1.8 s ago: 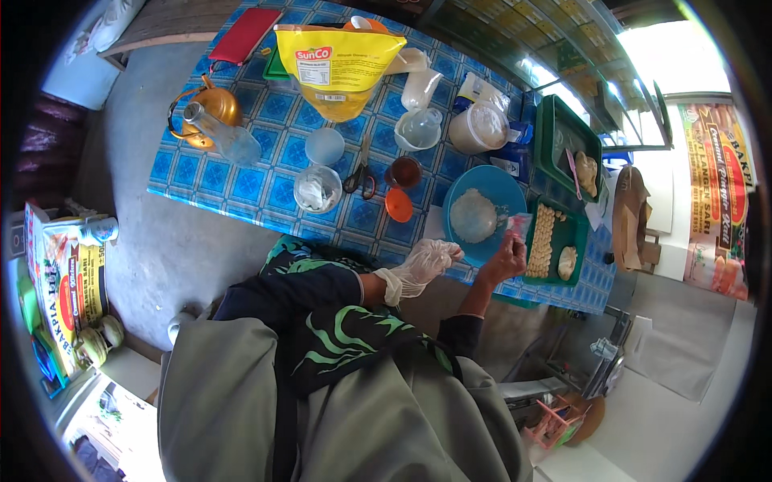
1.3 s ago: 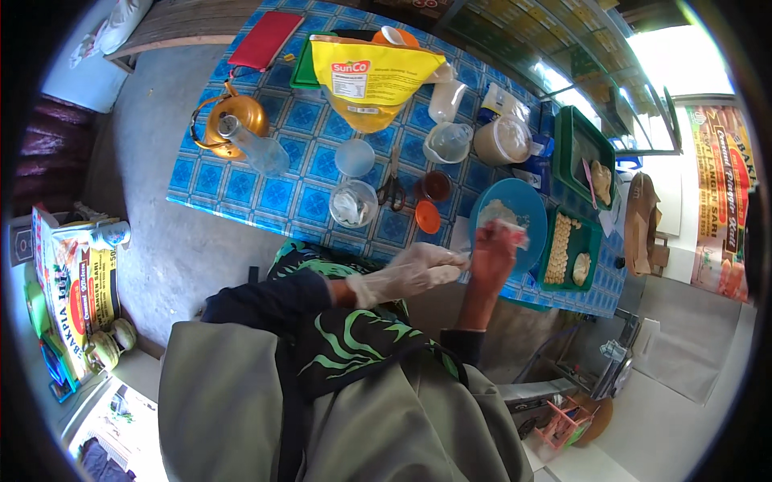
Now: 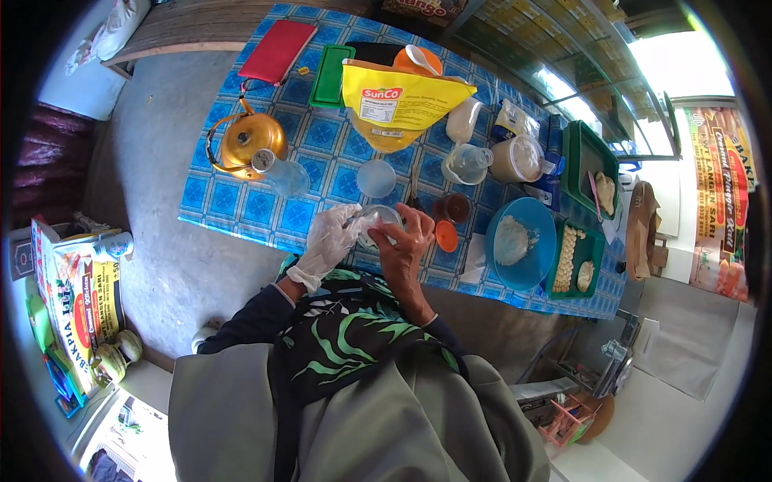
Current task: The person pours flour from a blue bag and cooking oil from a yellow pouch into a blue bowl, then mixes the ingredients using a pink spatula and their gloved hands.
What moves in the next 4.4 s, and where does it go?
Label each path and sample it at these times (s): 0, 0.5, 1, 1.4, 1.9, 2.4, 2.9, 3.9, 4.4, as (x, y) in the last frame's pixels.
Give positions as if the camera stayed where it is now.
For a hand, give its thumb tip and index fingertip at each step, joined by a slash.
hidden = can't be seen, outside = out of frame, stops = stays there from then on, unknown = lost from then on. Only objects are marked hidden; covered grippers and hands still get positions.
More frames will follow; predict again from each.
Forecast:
clear plastic jar: (378, 227) (378, 227) (378, 227) (366, 228) (365, 215) (352, 200) (353, 193) (344, 185) (342, 166)
round translucent white lid: (375, 178) (375, 178) (373, 175) (367, 215) (368, 207) (353, 191) (353, 185) (349, 171) (345, 157)
yellow SunCo oil pouch: (398, 102) (398, 102) (398, 102) (398, 102) (398, 102) (398, 102) (405, 101) (419, 128) (426, 114)
left hand: (364, 221)/(359, 210) (350, 202)/(352, 195) (369, 262)/(352, 197) (381, 251)/(365, 203) (379, 234)/(354, 188) (374, 220)/(342, 179) (371, 206)/(333, 178) (365, 189)/(337, 171) (338, 203)/(326, 185)
right hand: (377, 232)/(383, 226) (395, 207)/(399, 192) (385, 193)/(358, 168) (385, 244)/(352, 226) (367, 241)/(366, 189) (365, 212)/(347, 177) (364, 79)/(370, 59) (407, 143)/(446, 134) (468, 124)/(455, 113)

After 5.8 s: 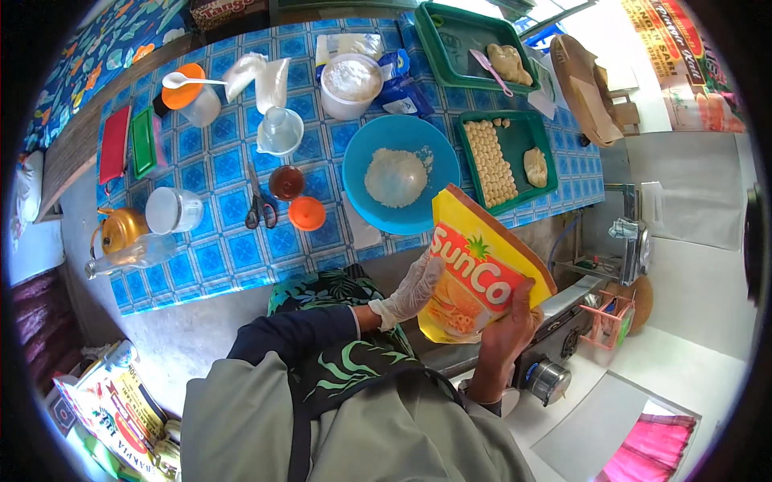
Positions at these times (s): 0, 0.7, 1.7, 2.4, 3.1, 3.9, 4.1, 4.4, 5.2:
yellow SunCo oil pouch: (476, 270) (474, 262) (473, 257) (473, 257) (477, 256) (407, 177) (392, 171) (381, 167) (374, 166)
left hand: (440, 264)/(452, 240) (439, 248)/(457, 244) (435, 239)/(460, 235) (434, 240)/(459, 237) (444, 241)/(453, 233) (325, 177)/(356, 164) (307, 170)/(342, 163) (294, 163)/(336, 158) (294, 161)/(339, 154)
right hand: (531, 283)/(515, 270) (517, 244)/(499, 241) unknown

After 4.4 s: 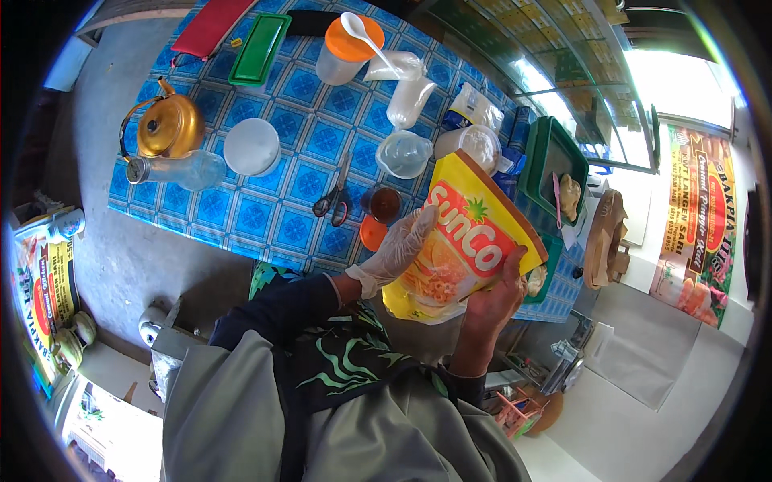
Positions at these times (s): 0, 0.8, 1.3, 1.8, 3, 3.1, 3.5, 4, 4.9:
right hand: (525, 249)/(509, 235) (521, 226)/(498, 217) (521, 231)/(501, 224) (520, 230)/(501, 224) (529, 232)/(507, 226) (528, 232)/(508, 225) (530, 231)/(510, 222) stops

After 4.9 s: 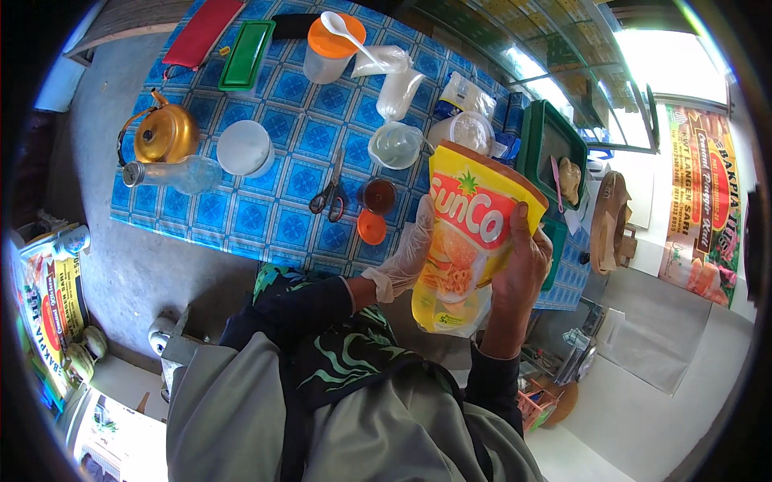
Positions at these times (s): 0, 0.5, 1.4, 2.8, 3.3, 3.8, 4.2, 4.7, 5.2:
yellow SunCo oil pouch: (468, 234) (468, 234) (466, 235) (461, 233) (458, 252) (459, 343) (501, 400) (520, 423) (553, 443)
left hand: (426, 199)/(460, 203) (425, 198)/(462, 205) (425, 201)/(461, 208) (422, 197)/(457, 202) (431, 214)/(444, 213) (481, 337)/(487, 317) (517, 377)/(514, 364) (551, 346)/(541, 347) (575, 363)/(569, 362)
right hand: (528, 206)/(508, 198) (529, 205)/(507, 200) (528, 205)/(503, 201) (523, 209)/(500, 204) (525, 284)/(512, 266) (514, 398)/(514, 383) (518, 434)/(518, 422) (527, 444)/(526, 438) (557, 461)/(556, 458)

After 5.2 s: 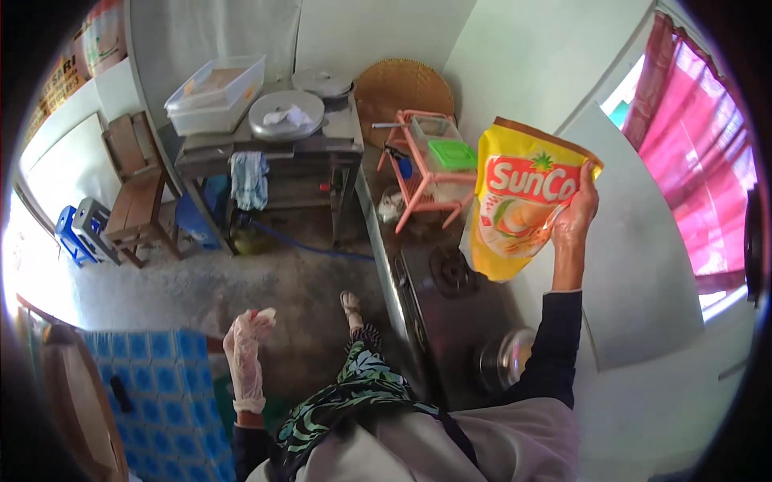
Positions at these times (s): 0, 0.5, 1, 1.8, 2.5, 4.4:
yellow SunCo oil pouch: (526, 198) (464, 97) (452, 112) (449, 124) hidden hidden
left hand: (241, 322)/(256, 313) (257, 223)/(273, 229) (271, 201)/(287, 210) (296, 199)/(306, 207) (311, 472)/(305, 462) outside
right hand: (588, 162)/(571, 156) (504, 82)/(492, 81) (484, 88)/(470, 88) (517, 133)/(503, 126) (233, 329)/(244, 340) outside

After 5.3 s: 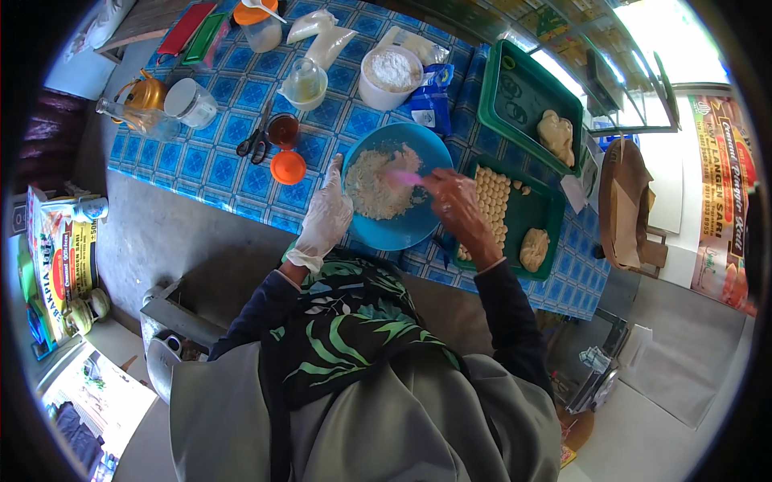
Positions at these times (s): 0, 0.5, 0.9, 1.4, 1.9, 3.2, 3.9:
pink spatula: (408, 180) (405, 196) (420, 190) (433, 201) (398, 200) (420, 212) (398, 187)
left hand: (343, 205)/(339, 166) (349, 203)/(335, 159) (342, 203)/(326, 159) (344, 199)/(329, 155) (340, 197)/(322, 160) (348, 201)/(337, 172) (350, 204)/(341, 176)
right hand: (435, 195)/(426, 180) (405, 206)/(402, 198) (416, 196)/(416, 193) (440, 197)/(445, 194) (403, 197)/(410, 199) (415, 209)/(428, 202) (412, 186)/(420, 186)

